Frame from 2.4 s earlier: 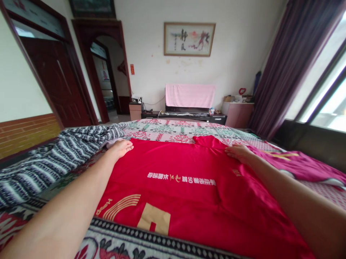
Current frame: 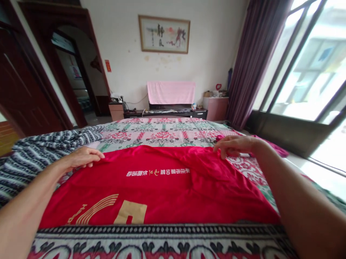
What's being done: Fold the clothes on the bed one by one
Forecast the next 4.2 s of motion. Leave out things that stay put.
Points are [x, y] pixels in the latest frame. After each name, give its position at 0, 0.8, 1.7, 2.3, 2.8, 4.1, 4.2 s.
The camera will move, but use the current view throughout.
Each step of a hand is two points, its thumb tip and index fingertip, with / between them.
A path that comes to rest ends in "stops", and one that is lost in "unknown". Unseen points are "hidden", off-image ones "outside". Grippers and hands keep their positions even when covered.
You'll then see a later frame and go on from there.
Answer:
left hand: [101, 158]/[104, 158] [94, 153]/[98, 151] [97, 160]/[87, 165] [90, 165]/[95, 158] [84, 167]/[89, 164] [68, 183]/[69, 184] [70, 182]/[69, 184]
right hand: [217, 148]/[215, 153] [200, 157]/[201, 159] [199, 166]/[203, 166] [204, 161]/[202, 164] unknown

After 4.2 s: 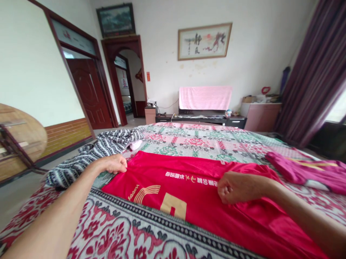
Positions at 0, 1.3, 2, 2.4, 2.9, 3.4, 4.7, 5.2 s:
left hand: [125, 170]/[124, 171] [137, 155]/[140, 155] [139, 142]/[142, 145] [140, 143]/[143, 142] [138, 153]/[138, 145] [148, 154]/[146, 147] [158, 163]/[154, 153] [201, 172]/[202, 165]
right hand: [228, 195]/[229, 203] [144, 166]/[146, 157] [149, 144]/[149, 147] [146, 152]/[144, 152] [144, 161]/[139, 158] [178, 161]/[174, 157] [195, 163]/[195, 155] [282, 171]/[273, 166]

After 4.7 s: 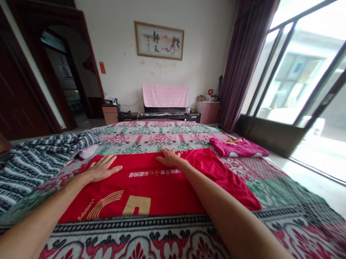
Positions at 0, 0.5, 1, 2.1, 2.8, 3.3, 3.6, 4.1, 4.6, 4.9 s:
red T-shirt with gold and white print: [159, 183] [158, 185] [162, 183] [172, 188] [158, 185] stops
left hand: [120, 166]/[115, 156] [163, 164]/[164, 158] [195, 174]/[200, 173] [176, 166]/[181, 163] [190, 172]/[191, 164] [186, 160]/[189, 159] [185, 162]/[189, 161] [183, 168]/[189, 168] [191, 171]/[191, 168] [189, 166]/[188, 163]
right hand: [158, 157]/[159, 150] [217, 149]/[213, 147] [216, 154]/[210, 149] [207, 155]/[204, 155] [203, 163]/[201, 166] [214, 171]/[211, 172] [219, 160]/[212, 162] [225, 168]/[224, 171] [221, 169]/[226, 171] [221, 163]/[224, 167]

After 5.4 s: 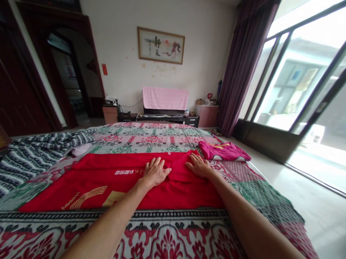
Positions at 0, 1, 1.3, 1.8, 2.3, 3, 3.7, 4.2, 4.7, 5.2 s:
red T-shirt with gold and white print: [132, 180] [132, 180] [132, 180] [118, 185] [115, 187] [150, 182] [161, 178] [161, 179] [166, 177] [164, 179]
left hand: [169, 169]/[164, 162] [65, 179]/[58, 181] [56, 187]/[42, 198] [56, 188]/[52, 189] [54, 186]/[55, 187] [104, 189]/[108, 188] [117, 186]/[124, 182] [103, 175]/[108, 168] [98, 180]/[103, 168] [81, 206]/[103, 180]

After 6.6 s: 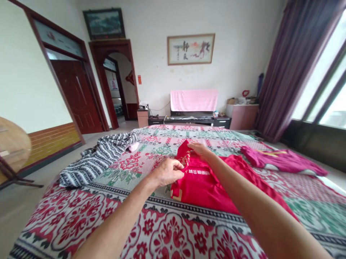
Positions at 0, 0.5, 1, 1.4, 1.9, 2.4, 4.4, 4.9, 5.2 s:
red T-shirt with gold and white print: [211, 183] [225, 184] [228, 185] [226, 185] [229, 186] [229, 186] [195, 179] [216, 183] [220, 184]
left hand: [182, 175]/[185, 174] [205, 191]/[206, 186] [205, 181]/[205, 178] [201, 192]/[198, 177] [202, 195]/[199, 178] [201, 195]/[198, 176] [166, 169]/[162, 169] [203, 178]/[203, 176] [227, 188]/[226, 188]
right hand: [187, 145]/[187, 148] [200, 158]/[200, 155] [205, 160]/[204, 153] [206, 162]/[203, 154] [211, 161]/[207, 153] [211, 156]/[207, 155] unknown

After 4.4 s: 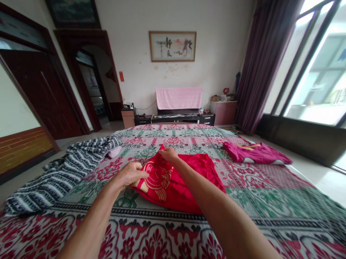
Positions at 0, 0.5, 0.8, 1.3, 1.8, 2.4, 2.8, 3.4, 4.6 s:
red T-shirt with gold and white print: [178, 183] [199, 185] [204, 185] [203, 180] [203, 186] [203, 186] [203, 186] [195, 183] [186, 172]
left hand: [149, 175]/[144, 175] [186, 181]/[187, 178] [210, 188]/[209, 188] [218, 194]/[215, 185] [197, 181]/[194, 169] [210, 201]/[202, 178] [191, 178]/[183, 173] [181, 176]/[179, 175] [182, 192]/[188, 192]

